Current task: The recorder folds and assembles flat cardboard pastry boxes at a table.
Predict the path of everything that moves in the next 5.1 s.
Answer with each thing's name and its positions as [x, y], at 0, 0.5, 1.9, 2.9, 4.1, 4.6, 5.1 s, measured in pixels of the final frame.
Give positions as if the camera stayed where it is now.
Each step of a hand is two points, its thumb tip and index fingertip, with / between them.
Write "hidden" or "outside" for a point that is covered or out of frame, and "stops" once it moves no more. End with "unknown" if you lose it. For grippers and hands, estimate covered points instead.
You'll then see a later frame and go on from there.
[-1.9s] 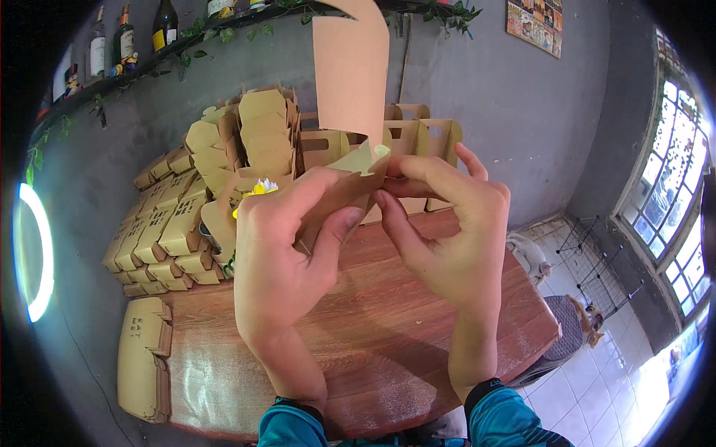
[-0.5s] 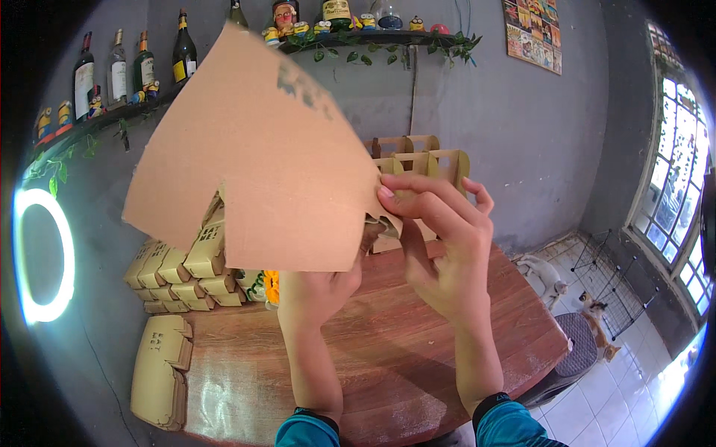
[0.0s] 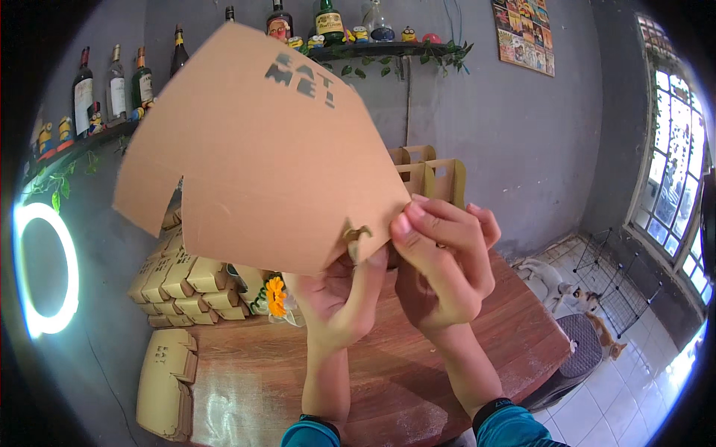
brown cardboard pastry box blank: [280, 168] [304, 138] [317, 157] [345, 168] [272, 204] [277, 224] [275, 204]
left hand: [379, 260]/[363, 214] [323, 239]/[327, 212] [367, 254]/[359, 227] [371, 255]/[366, 223] [356, 265]/[337, 221] [352, 277]/[314, 233] [362, 280]/[335, 252]
right hand: [395, 237]/[395, 223] [369, 254]/[397, 244] [392, 262]/[400, 231] [407, 250]/[410, 216] [384, 270]/[361, 257] [389, 302]/[375, 280] [388, 292]/[399, 247]

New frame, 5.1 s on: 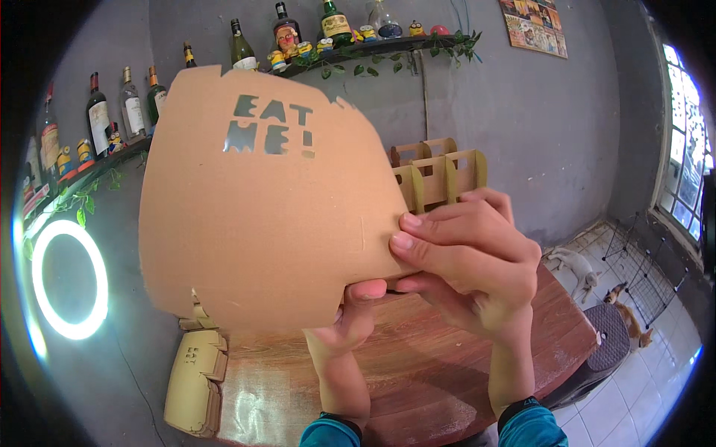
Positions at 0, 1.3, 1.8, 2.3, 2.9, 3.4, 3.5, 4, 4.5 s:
brown cardboard pastry box blank: [285, 207] [330, 201] [352, 226] [357, 209] [341, 216] [365, 218] [351, 218] [299, 225] [372, 213]
left hand: [372, 275]/[346, 249] [383, 236]/[366, 224] [412, 254]/[408, 213] [397, 233]/[402, 211] [395, 245]/[397, 228] [412, 241]/[417, 233] [401, 241]/[403, 230] [383, 255]/[352, 220] [411, 236]/[321, 159]
right hand: [398, 285]/[405, 241] [429, 263]/[444, 227] [440, 250]/[427, 222] [441, 258]/[427, 229] [434, 251]/[428, 247] [449, 262]/[441, 249] [447, 254]/[440, 237] [428, 286]/[418, 256] [414, 294]/[412, 216]

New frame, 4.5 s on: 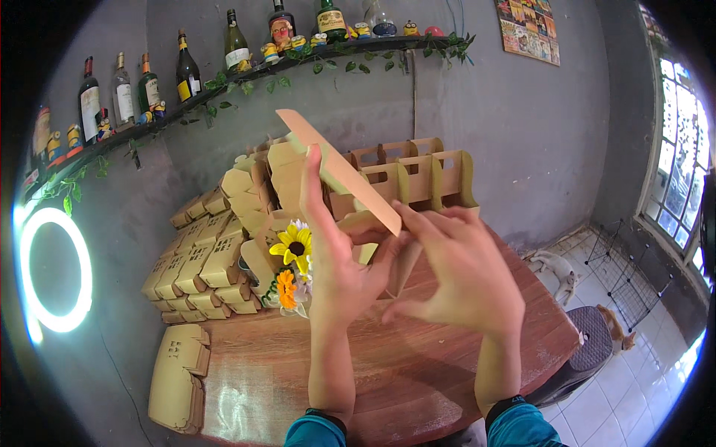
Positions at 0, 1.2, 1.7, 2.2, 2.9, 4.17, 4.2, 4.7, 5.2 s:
brown cardboard pastry box blank: [358, 207] [411, 210] [418, 214] [416, 211] [407, 256] [368, 233] [368, 232] [338, 215] [379, 224]
left hand: [396, 231]/[311, 151] [388, 229]/[393, 195] [390, 237]/[386, 199] [369, 229]/[366, 224] [399, 218]/[368, 168] [365, 209]/[367, 207] [365, 209]/[367, 208] [368, 236]/[380, 220] [368, 223]/[377, 207]
right hand: [398, 289]/[398, 211] [407, 216]/[426, 161] [405, 241]/[416, 168] [394, 244]/[384, 206] [417, 221]/[411, 210] [390, 225]/[377, 194] [391, 223]/[378, 193] [385, 255]/[399, 208] [397, 245]/[401, 210]

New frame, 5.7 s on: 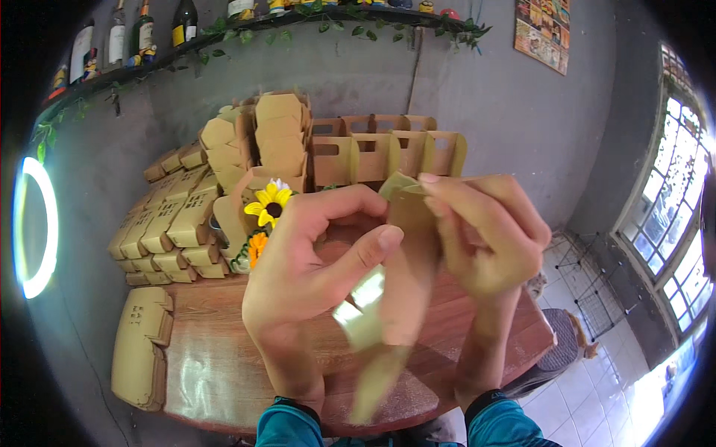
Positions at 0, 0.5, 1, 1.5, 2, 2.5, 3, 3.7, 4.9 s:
brown cardboard pastry box blank: [397, 274] [378, 290] [375, 293] [374, 304] [423, 281] [435, 280] [417, 294] [436, 253] [439, 221]
left hand: [390, 230]/[392, 225] [400, 227]/[397, 226] [409, 223]/[400, 222] [407, 230]/[399, 234] [431, 229]/[416, 226] [443, 223]/[427, 220] [423, 225]/[359, 171] [453, 246]/[415, 128] [401, 259]/[419, 220]
right hand: [437, 208]/[429, 177] [453, 229]/[431, 222] [434, 225]/[427, 215] [438, 238]/[431, 229] [447, 229]/[459, 213] [459, 217]/[471, 202] [454, 253]/[446, 190] [460, 208]/[459, 195] [442, 253]/[447, 200]

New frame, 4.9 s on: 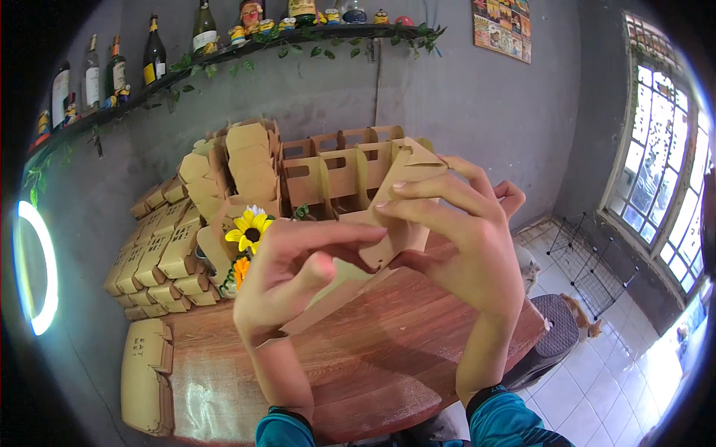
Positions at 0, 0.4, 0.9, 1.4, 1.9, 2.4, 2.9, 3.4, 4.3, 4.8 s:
brown cardboard pastry box blank: [386, 229] [390, 213] [392, 219] [390, 236] [401, 229] [402, 228] [397, 234] [379, 237] [379, 249] [369, 239]
left hand: [333, 267]/[370, 230] [379, 281]/[363, 220] [363, 242]/[364, 203] [361, 237]/[367, 217] [380, 241]/[387, 218] [387, 246]/[391, 220] [382, 255]/[377, 235] [291, 263]/[348, 271] [396, 261]/[402, 242] [372, 244]/[398, 229]
right hand: [402, 258]/[395, 207] [413, 257]/[396, 216] [390, 255]/[394, 184] [381, 257]/[384, 204] [397, 254]/[399, 162] [401, 254]/[407, 145] [392, 260]/[387, 164] [413, 265]/[412, 257] [415, 294]/[421, 259] [399, 254]/[417, 236]

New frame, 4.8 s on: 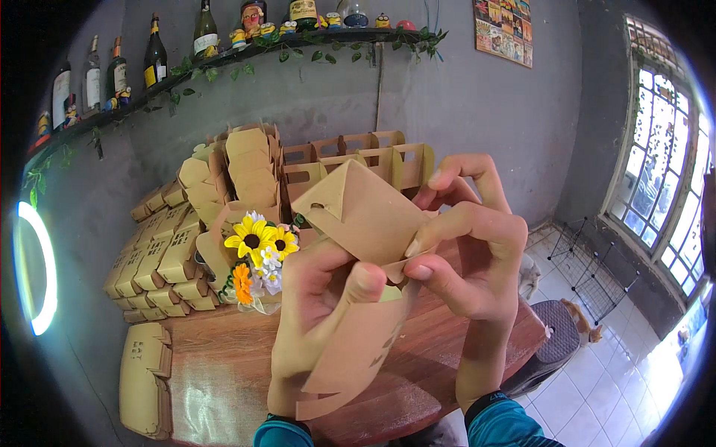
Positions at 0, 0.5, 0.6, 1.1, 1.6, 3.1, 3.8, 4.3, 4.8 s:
brown cardboard pastry box blank: [367, 251] [352, 224] [348, 228] [327, 242] [326, 241] [339, 231] [335, 215] [306, 228] [341, 221]
left hand: [369, 258]/[397, 241] [411, 272]/[387, 206] [401, 272]/[372, 200] [382, 284]/[354, 206] [366, 261]/[351, 195] [376, 250]/[381, 204] [361, 241]/[352, 240] [365, 263]/[342, 249] [390, 264]/[369, 266]
right hand: [397, 267]/[416, 249] [388, 257]/[408, 221] [387, 253]/[398, 227] [390, 253]/[386, 211] [375, 260]/[361, 235] [387, 250]/[405, 242] [385, 252]/[404, 241] [369, 247]/[388, 241] [398, 259]/[415, 243]

